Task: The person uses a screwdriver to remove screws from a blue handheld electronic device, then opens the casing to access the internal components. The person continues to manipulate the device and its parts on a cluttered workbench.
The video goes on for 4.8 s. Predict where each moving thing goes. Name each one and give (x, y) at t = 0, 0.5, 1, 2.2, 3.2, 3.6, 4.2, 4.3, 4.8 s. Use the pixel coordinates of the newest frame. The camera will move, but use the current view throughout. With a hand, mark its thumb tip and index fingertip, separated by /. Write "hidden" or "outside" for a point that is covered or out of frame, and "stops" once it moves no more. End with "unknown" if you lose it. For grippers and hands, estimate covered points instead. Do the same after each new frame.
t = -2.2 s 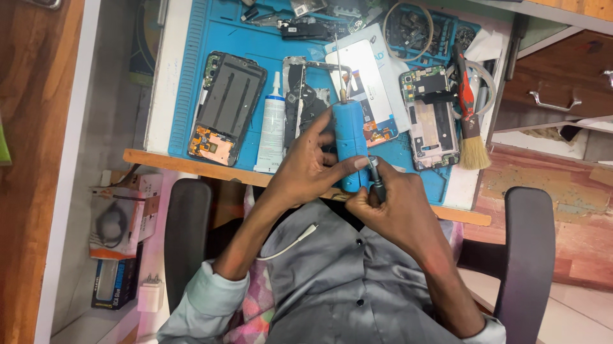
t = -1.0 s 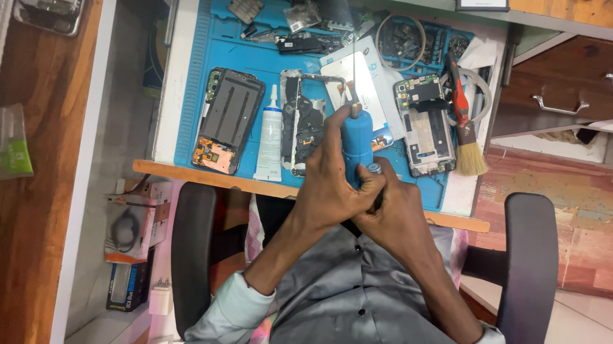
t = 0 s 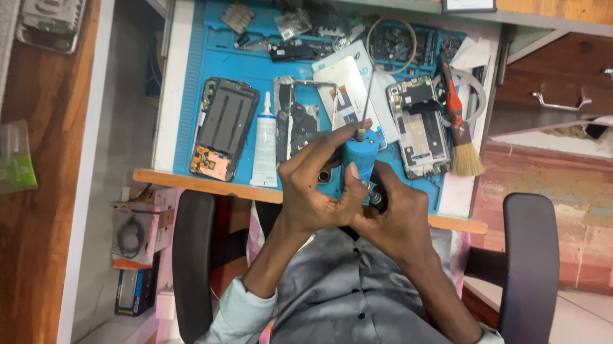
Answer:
blue handheld rotary tool with metal rod: (358, 164) (349, 159) (352, 157) (347, 158) (332, 150) (338, 158) (349, 177) (349, 177) (351, 184)
small precision screwdriver: (376, 198) (370, 196) (371, 192) (370, 184) (377, 172) (392, 189) hidden hidden hidden
left hand: (351, 167)/(352, 127) (343, 151)/(340, 120) (346, 174)/(338, 110) (355, 188)/(345, 146) (344, 183)/(334, 139) (351, 192)/(339, 150) (360, 216)/(354, 162) (362, 219)/(355, 163) (361, 224)/(357, 172)
right hand: (343, 197)/(365, 162) (352, 206)/(358, 161) (356, 199)/(363, 160) (357, 198)/(361, 176) (372, 187)/(375, 160) (383, 185)/(397, 175) (364, 182)/(365, 138) (363, 182)/(365, 136) (367, 183)/(367, 141)

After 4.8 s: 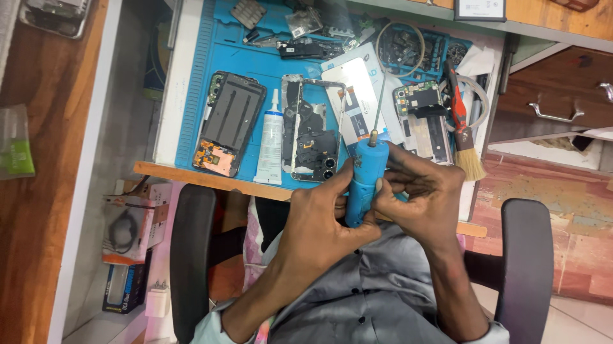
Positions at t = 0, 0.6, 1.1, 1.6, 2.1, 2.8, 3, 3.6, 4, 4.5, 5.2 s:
blue handheld rotary tool with metal rod: (365, 182) (366, 181) (373, 181) (390, 186) (391, 146) (366, 159) (364, 162) (364, 165) (364, 160) (357, 162) (354, 159)
left hand: (375, 221)/(373, 170) (372, 221)/(367, 148) (369, 217)/(364, 151) (374, 211)/(374, 159) (386, 196)/(367, 126) (374, 198)/(352, 113) (370, 196)/(346, 118) (365, 203)/(348, 122) (368, 200)/(350, 110) (364, 187)/(342, 107) (365, 178)/(345, 115)
right hand: (380, 182)/(382, 139) (381, 177)/(382, 135) (388, 181)/(397, 141) (420, 173)/(402, 156) (403, 158)/(391, 122) (372, 211)/(380, 121) (369, 214)/(380, 125) (359, 211)/(388, 128) (356, 202)/(390, 127) (356, 201)/(378, 130) (345, 209)/(379, 131)

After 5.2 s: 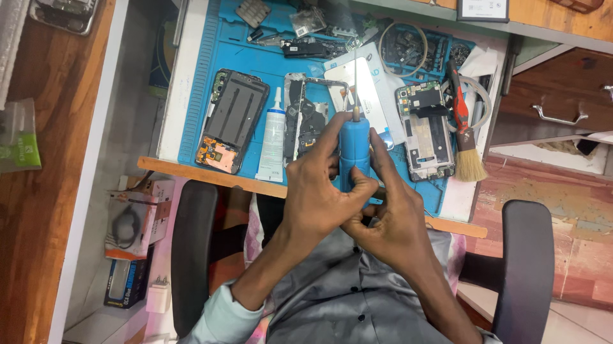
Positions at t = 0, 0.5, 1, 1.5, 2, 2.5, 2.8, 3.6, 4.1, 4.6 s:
blue handheld rotary tool with metal rod: (354, 158) (356, 162) (356, 164) (354, 161) (359, 163) (358, 163) (368, 157) (359, 147) (345, 159) (336, 146)
left hand: (365, 177)/(345, 113) (358, 170)/(346, 118) (360, 165)/(349, 121) (360, 161)/(345, 122) (362, 162)/(349, 124) (362, 158)/(346, 127) (363, 146)/(351, 110) (364, 167)/(361, 128) (332, 171)/(341, 130) (320, 156)/(336, 117)
right hand: (346, 207)/(379, 130) (353, 208)/(378, 132) (361, 211)/(377, 132) (346, 212)/(375, 135) (352, 208)/(380, 138) (348, 211)/(376, 141) (372, 207)/(388, 132) (369, 185)/(357, 157) (375, 196)/(403, 148) (401, 178)/(398, 147)

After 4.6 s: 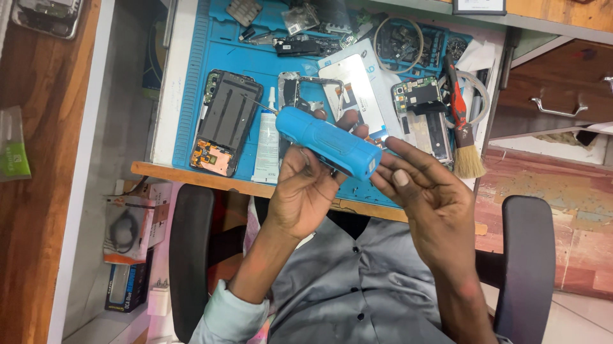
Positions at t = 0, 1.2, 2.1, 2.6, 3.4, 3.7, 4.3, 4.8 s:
blue handheld rotary tool with metal rod: (329, 143) (353, 169) (361, 155) (330, 155) (363, 162) (358, 171) stops
left hand: (312, 155)/(328, 114) (354, 177)/(357, 153) (353, 157)/(364, 132) (336, 125)/(349, 137) (367, 192)/(363, 149) (359, 202)/(362, 166) (355, 204)/(364, 160) (353, 206)/(361, 161)
right hand: (396, 174)/(392, 143) (361, 186)/(362, 138) (406, 158)/(390, 136) (409, 160)/(400, 146) (362, 209)/(354, 181) (357, 218)/(346, 186) (356, 218)/(346, 186) (353, 218)/(345, 194)

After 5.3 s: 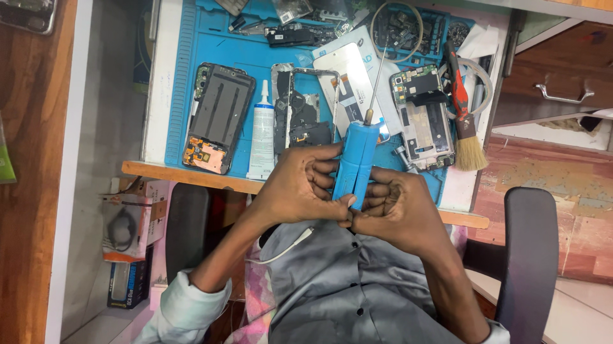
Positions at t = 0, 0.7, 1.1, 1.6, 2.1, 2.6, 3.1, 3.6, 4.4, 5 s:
blue handheld rotary tool with metal rod: (355, 166) (359, 167) (358, 171) (377, 183) (380, 180) (368, 159) (369, 158) (383, 170) (396, 178) (359, 163)
left hand: (351, 207)/(361, 162) (361, 172)/(357, 118) (367, 177)/(359, 132) (376, 205)/(366, 152) (409, 191)/(384, 147) (369, 177)/(378, 138) (371, 175)/(368, 139) (397, 201)/(359, 139) (425, 238)/(366, 156) (365, 180)/(356, 146)
right hand: (350, 219)/(345, 191) (356, 218)/(363, 201) (349, 223)/(359, 187) (361, 208)/(375, 183) (362, 231)/(363, 195) (364, 205)/(390, 159) (374, 209)/(387, 168) (409, 214)/(371, 199) (454, 223)/(377, 200) (385, 208)/(372, 181)

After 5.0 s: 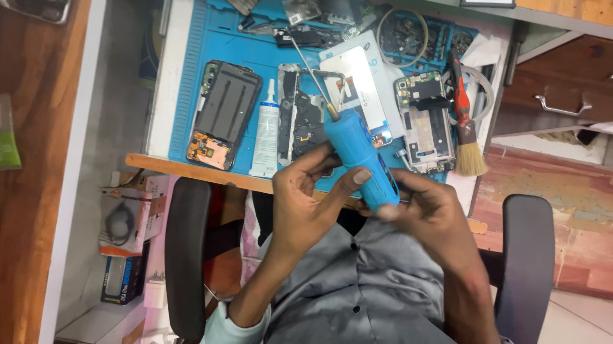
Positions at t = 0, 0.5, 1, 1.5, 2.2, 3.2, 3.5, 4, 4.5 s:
blue handheld rotary tool with metal rod: (362, 161) (360, 167) (367, 166) (386, 139) (341, 120) (322, 132) (339, 145) (340, 145) (341, 179)
left hand: (368, 175)/(359, 144) (366, 193)/(361, 151) (373, 192)/(346, 140) (400, 166)/(385, 133) (369, 160)/(351, 125) (322, 142)/(322, 134) (336, 159)/(349, 148) (355, 168)/(365, 122) (380, 216)/(335, 155)
right hand: (386, 205)/(373, 179) (368, 211)/(363, 190) (384, 214)/(365, 186) (390, 188)/(385, 162) (372, 163)/(365, 124) (362, 180)/(394, 127) (379, 181)/(409, 148) (369, 182)/(419, 123) (381, 184)/(433, 157)

